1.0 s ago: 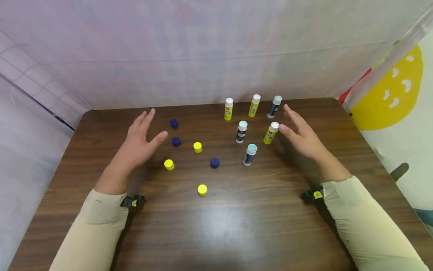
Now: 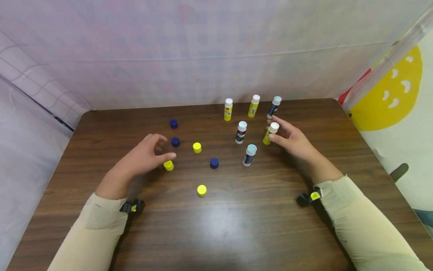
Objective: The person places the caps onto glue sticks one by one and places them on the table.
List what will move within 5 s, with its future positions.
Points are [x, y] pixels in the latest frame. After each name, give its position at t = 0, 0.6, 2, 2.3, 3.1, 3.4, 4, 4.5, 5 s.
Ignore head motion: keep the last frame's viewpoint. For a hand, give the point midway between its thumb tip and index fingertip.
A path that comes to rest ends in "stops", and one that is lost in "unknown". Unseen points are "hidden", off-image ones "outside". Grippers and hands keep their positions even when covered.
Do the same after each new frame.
yellow glue stick: [271, 133] [271, 133] [271, 133] [271, 133] [268, 134] [267, 132] [265, 123] [260, 124] [258, 125]
yellow cap: [168, 165] [168, 165] [169, 168] [170, 168] [179, 164] [186, 157] [198, 148] [205, 142] [210, 141]
left hand: [178, 147] [182, 163] [181, 168] [182, 168] [190, 164] [196, 158] [208, 150] [215, 144] [218, 143]
right hand: [275, 126] [273, 128] [271, 133] [272, 133] [269, 134] [268, 133] [268, 123] [263, 124] [262, 124]

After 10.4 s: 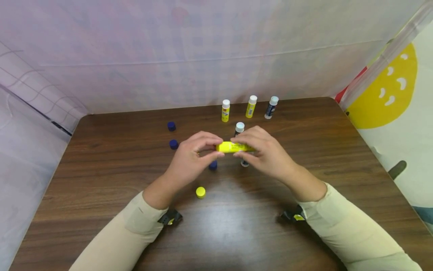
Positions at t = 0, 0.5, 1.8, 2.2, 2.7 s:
yellow glue stick: [239, 148] [239, 147] [244, 138] [247, 132] [255, 125]
yellow cap: [224, 148] [224, 147] [229, 137] [234, 129] [245, 118]
left hand: [230, 149] [230, 149] [222, 142] [218, 141] [214, 139]
right hand: [239, 149] [239, 148] [245, 140] [249, 134] [257, 125]

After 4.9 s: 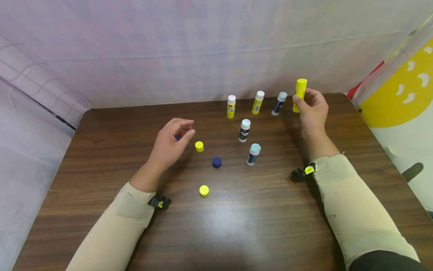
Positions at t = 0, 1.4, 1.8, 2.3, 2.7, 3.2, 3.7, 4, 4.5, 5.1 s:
left hand: [201, 127] [196, 128] [194, 128] [192, 128] [191, 128] [190, 131] [189, 135] [188, 138] stops

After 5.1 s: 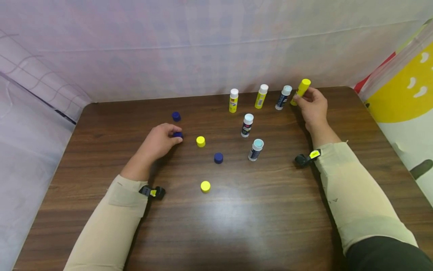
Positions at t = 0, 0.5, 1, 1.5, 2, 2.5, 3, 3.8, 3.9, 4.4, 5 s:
right hand: [302, 93] [302, 93] [303, 93] [304, 93] [305, 94] [307, 95] [306, 96] [300, 96] [298, 96] [293, 94] [289, 93]

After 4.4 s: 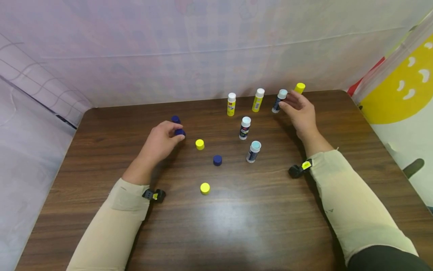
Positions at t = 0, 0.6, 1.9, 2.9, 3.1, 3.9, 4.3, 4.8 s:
dark blue cap: [180, 132] [181, 132] [185, 132] [186, 132] [186, 132] [188, 131] stops
right hand: [289, 98] [285, 96] [279, 101] [280, 102] [280, 102] [279, 103] [278, 103] [276, 104]

